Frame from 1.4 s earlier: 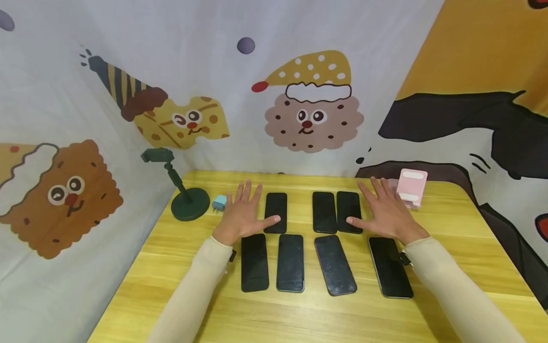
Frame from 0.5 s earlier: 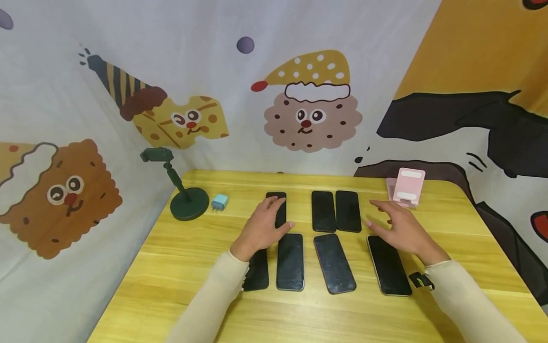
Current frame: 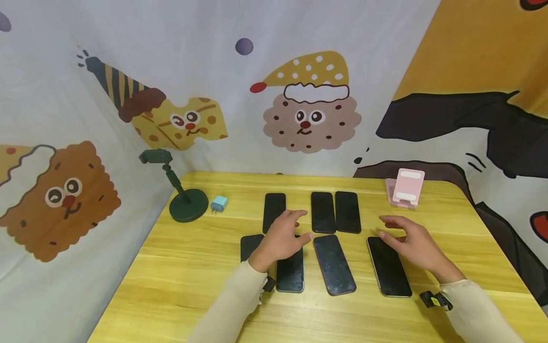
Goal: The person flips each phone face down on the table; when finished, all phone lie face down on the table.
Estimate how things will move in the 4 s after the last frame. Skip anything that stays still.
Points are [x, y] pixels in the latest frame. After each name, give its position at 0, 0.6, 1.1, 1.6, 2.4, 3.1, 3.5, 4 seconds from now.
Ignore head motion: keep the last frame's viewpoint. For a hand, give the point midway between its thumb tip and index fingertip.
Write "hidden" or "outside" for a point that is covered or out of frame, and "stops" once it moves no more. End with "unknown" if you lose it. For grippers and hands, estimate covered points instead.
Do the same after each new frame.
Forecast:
left hand: [312, 225] [344, 246] [369, 259] [374, 258] [373, 254] [381, 255] [384, 255] [378, 257]
right hand: [383, 226] [392, 240] [395, 247] [396, 247] [395, 252] [384, 255] [383, 257] [394, 254]

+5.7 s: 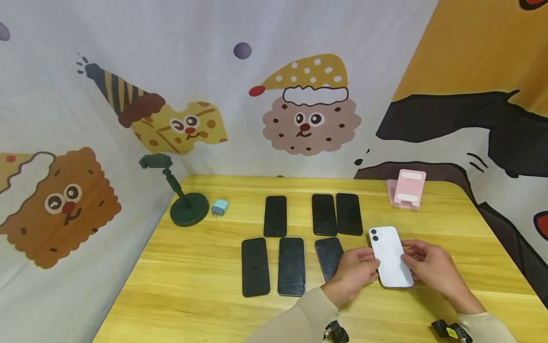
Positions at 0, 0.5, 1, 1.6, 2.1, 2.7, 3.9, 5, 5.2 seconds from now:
pink phone: [332, 261] [332, 261] [332, 261] [332, 261] [332, 261] [336, 267] [336, 266] [349, 264] [351, 259]
left hand: [382, 258] [382, 257] [380, 257] [352, 251] [329, 252] [327, 252] [334, 254] [343, 257] [338, 254]
right hand: [406, 252] [403, 257] [402, 260] [372, 247] [350, 251] [346, 254] [339, 256] [352, 254] [355, 250]

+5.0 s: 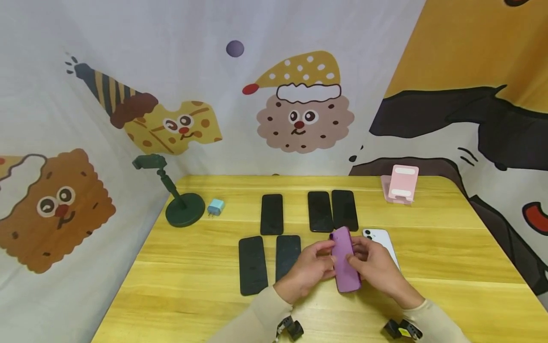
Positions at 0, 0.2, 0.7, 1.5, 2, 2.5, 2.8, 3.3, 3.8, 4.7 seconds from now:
left hand: [339, 253] [334, 250] [334, 252] [334, 251] [339, 254] [334, 254] [333, 253] [311, 249] [286, 249] [275, 245]
right hand: [348, 249] [351, 245] [348, 246] [354, 250] [353, 255] [352, 257] [351, 254] [336, 243] [311, 246] [301, 257]

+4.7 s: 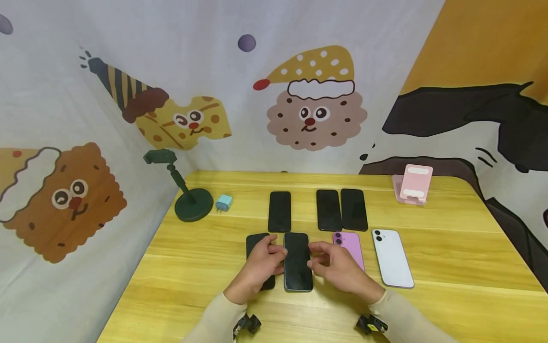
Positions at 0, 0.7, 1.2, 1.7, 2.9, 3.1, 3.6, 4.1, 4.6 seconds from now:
teal phone: [298, 261] [305, 259] [316, 258] [322, 256] [310, 254] [309, 255] stops
left hand: [283, 243] [300, 246] [316, 248] [317, 251] [302, 243] [304, 244] [305, 246] [304, 245] [290, 241]
right hand: [309, 256] [308, 253] [314, 248] [322, 246] [322, 246] [322, 247] [322, 249] [323, 251] [310, 245]

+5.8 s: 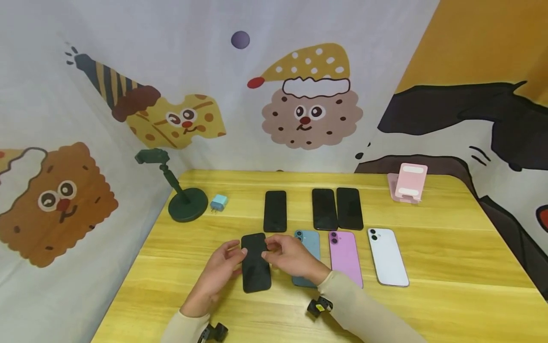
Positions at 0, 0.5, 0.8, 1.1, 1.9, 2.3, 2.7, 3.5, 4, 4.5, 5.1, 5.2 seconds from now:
black phone: [256, 262] [255, 262] [258, 260] [262, 260] [271, 258] [269, 257] [268, 258] [268, 261] [272, 256] stops
left hand: [243, 246] [241, 249] [249, 247] [259, 246] [259, 245] [262, 246] [259, 243] [262, 243] [265, 238] [267, 232] [268, 209] [268, 207]
right hand: [264, 248] [264, 252] [262, 254] [263, 249] [271, 247] [271, 247] [277, 246] [280, 251] [279, 248] [282, 242] [285, 213] [286, 210]

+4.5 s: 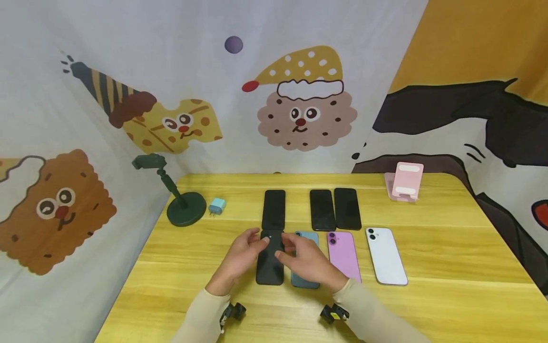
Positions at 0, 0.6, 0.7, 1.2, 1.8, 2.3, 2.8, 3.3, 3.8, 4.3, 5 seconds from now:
black phone: [274, 210] [274, 210] [274, 210] [275, 209] [275, 205] [281, 206] [288, 205] [291, 201] [291, 202] [289, 202] [287, 207]
left hand: [265, 234] [266, 211] [266, 209] [266, 203] [267, 201] [279, 200] [293, 204] [287, 199] [285, 202] [281, 200] [281, 206]
right hand: [280, 244] [283, 215] [284, 212] [286, 207] [288, 206] [288, 207] [293, 198] [296, 198] [296, 199] [299, 196] [299, 204]

